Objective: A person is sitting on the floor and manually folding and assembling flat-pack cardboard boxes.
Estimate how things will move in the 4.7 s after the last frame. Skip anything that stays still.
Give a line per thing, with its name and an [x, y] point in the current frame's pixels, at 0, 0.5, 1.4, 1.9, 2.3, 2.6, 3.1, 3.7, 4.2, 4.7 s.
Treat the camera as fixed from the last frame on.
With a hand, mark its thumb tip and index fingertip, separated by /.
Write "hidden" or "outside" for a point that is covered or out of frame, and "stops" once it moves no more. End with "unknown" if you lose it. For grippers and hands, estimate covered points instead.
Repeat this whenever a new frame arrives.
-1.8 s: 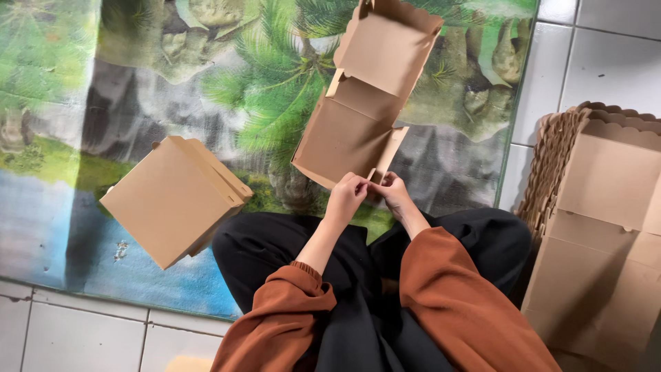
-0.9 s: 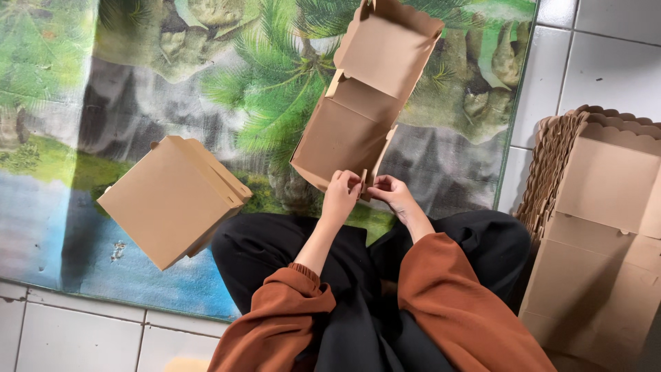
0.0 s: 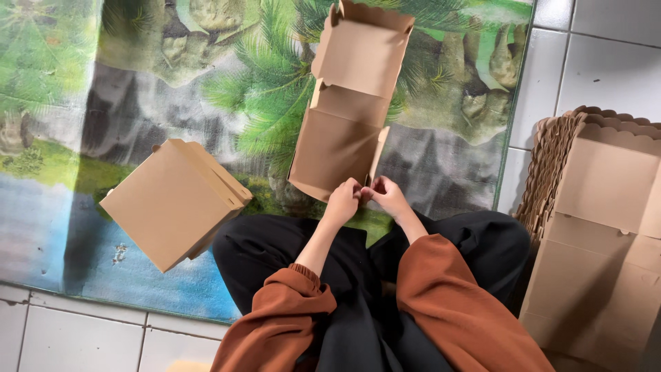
brown cardboard box with scalloped lid: [349, 106] [356, 121] [338, 134] [337, 132] [338, 133] [344, 138] [347, 136] [350, 134] stops
left hand: [357, 193]/[358, 190] [365, 205]/[366, 202] [367, 203]/[367, 202] [369, 209]/[373, 205] [368, 206]/[372, 197] [319, 182]/[322, 172] [330, 199]/[316, 188] [320, 202]/[321, 194] [321, 201]/[320, 187] [325, 202]/[321, 188]
right hand: [362, 189]/[371, 188] [369, 201]/[377, 207] [369, 217]/[379, 218] [375, 212]/[380, 211] [375, 212]/[379, 219] [387, 215]/[400, 212] [394, 209]/[402, 210] [406, 202]/[408, 196] [403, 209]/[406, 193] [404, 209]/[406, 191]

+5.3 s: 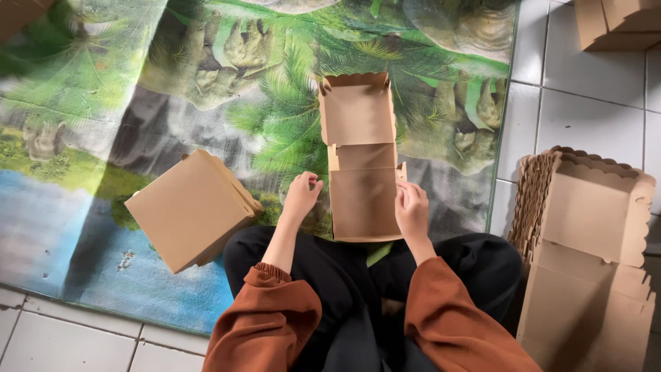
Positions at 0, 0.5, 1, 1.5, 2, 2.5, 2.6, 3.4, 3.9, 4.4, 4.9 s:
left hand: [321, 183]/[316, 181] [332, 171]/[326, 172] [324, 168]/[325, 168] [323, 169]/[323, 168] [324, 170]/[323, 168] [326, 169]/[323, 166] [326, 168]/[323, 166] [327, 159]/[324, 163] [329, 166]/[329, 162] [329, 166]/[329, 159] [335, 154]/[320, 149]
right hand: [400, 193]/[397, 185] [330, 142]/[333, 144] [335, 155]/[334, 154] [334, 165]/[333, 163] [332, 168]/[331, 161] [329, 165]/[333, 163] [334, 164]/[335, 164] [330, 166]/[332, 167] [407, 188]/[418, 176] [393, 200]/[400, 192] [390, 198]/[402, 192]

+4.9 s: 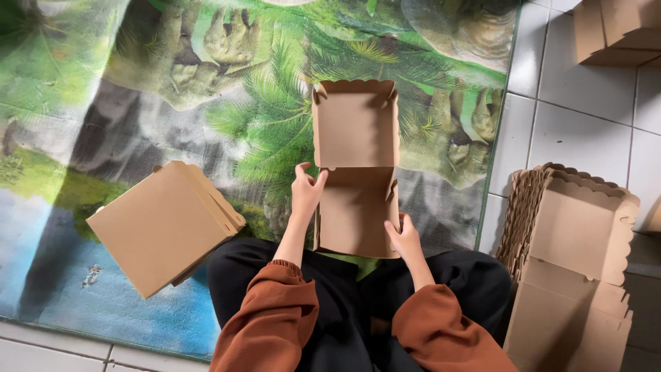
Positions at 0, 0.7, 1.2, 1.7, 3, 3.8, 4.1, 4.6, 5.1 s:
brown cardboard box with scalloped lid: [356, 168] [364, 182] [364, 183] [361, 174] [363, 174] [359, 178] [362, 181] [363, 182] [374, 182]
left hand: [326, 175]/[310, 167] [355, 241]/[355, 237] [338, 259]/[333, 249] [378, 214]/[380, 203] [389, 204]/[391, 200] [392, 197]/[389, 198] [390, 201]/[390, 202] [385, 199]/[382, 200] [389, 207]/[387, 203]
right hand: [383, 222]/[395, 214] [411, 224]/[410, 218] [404, 218]/[407, 216] [397, 205]/[395, 208] [400, 200]/[398, 204] [399, 198]/[401, 203] [391, 193]/[399, 203] [399, 199]/[404, 203] [397, 208]/[402, 203]

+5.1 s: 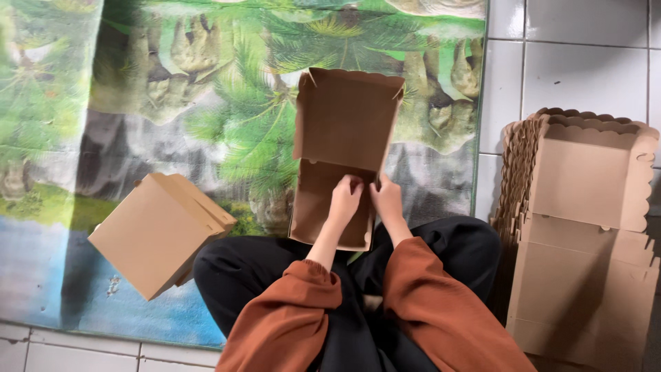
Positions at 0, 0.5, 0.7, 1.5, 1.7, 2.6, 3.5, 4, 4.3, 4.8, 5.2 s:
brown cardboard box with scalloped lid: [342, 162] [343, 155] [347, 151] [345, 144] [343, 147] [339, 194] [349, 221] [351, 217] stops
left hand: [360, 185]/[359, 181] [297, 214]/[277, 200] [294, 223]/[294, 213] [302, 224]/[301, 205] [303, 223]/[301, 205] [296, 225]/[289, 221] [313, 246]/[313, 249] [320, 245]/[317, 247] stops
right hand: [368, 185]/[375, 178] [378, 177]/[380, 182] [366, 176]/[379, 174] [374, 124]/[396, 113] [380, 130]/[388, 113] [401, 213]/[398, 202] [340, 247]/[343, 241] [339, 242]/[338, 241] [342, 240]/[340, 239] [333, 244]/[337, 241] [341, 241]/[338, 242]

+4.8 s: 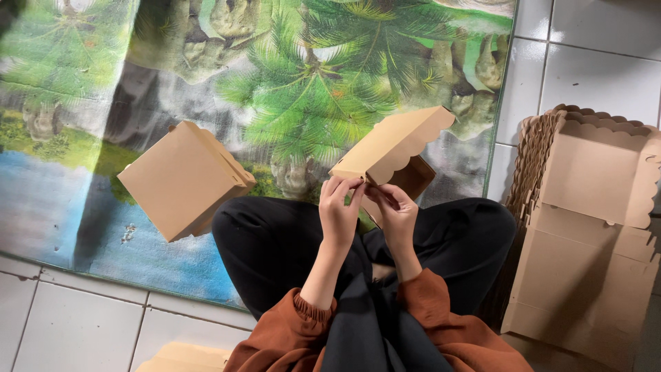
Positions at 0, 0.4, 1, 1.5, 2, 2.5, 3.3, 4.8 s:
brown cardboard box with scalloped lid: [390, 158] [390, 159] [387, 160] [389, 159] [390, 158] [391, 156] [355, 158] [337, 152]
left hand: [363, 184]/[360, 185] [359, 184]/[355, 184] [361, 191]/[354, 193] [368, 197]/[371, 197] [367, 193]/[368, 193] [372, 191]/[373, 189] [306, 173]/[307, 171] [349, 192]/[344, 189]
right hand: [368, 187]/[371, 186] [373, 189]/[371, 189] [365, 193]/[365, 190] [374, 195]/[376, 201] [376, 198]/[379, 204] [379, 202]/[382, 206] [409, 178]/[405, 178] [361, 196]/[379, 180]

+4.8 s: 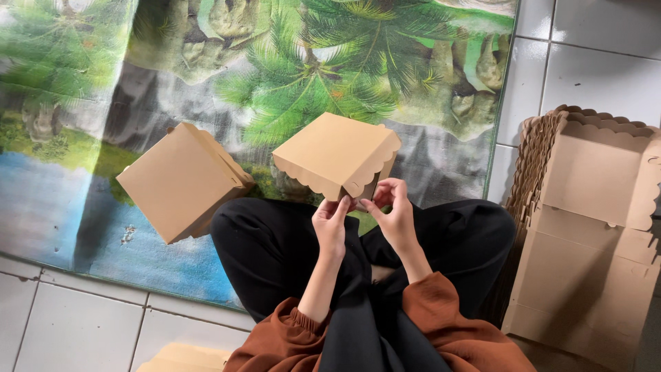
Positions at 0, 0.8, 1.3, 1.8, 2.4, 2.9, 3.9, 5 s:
brown cardboard box with scalloped lid: [338, 157] [340, 160] [342, 158] [343, 159] [348, 161] [347, 162] [345, 163] [351, 164]
left hand: [350, 197]/[346, 193] [354, 193]/[349, 196] [360, 193]/[354, 194] [360, 196]/[356, 199] [367, 199]/[363, 201] [367, 200]/[364, 202] [363, 202]/[362, 202] [374, 206]/[374, 203]
right hand: [362, 201]/[380, 185] [365, 191]/[363, 189] [367, 188]/[366, 186] [369, 193]/[367, 189] [376, 196]/[377, 192] [376, 196]/[377, 193] [372, 199]/[372, 199] [383, 199]/[383, 202]

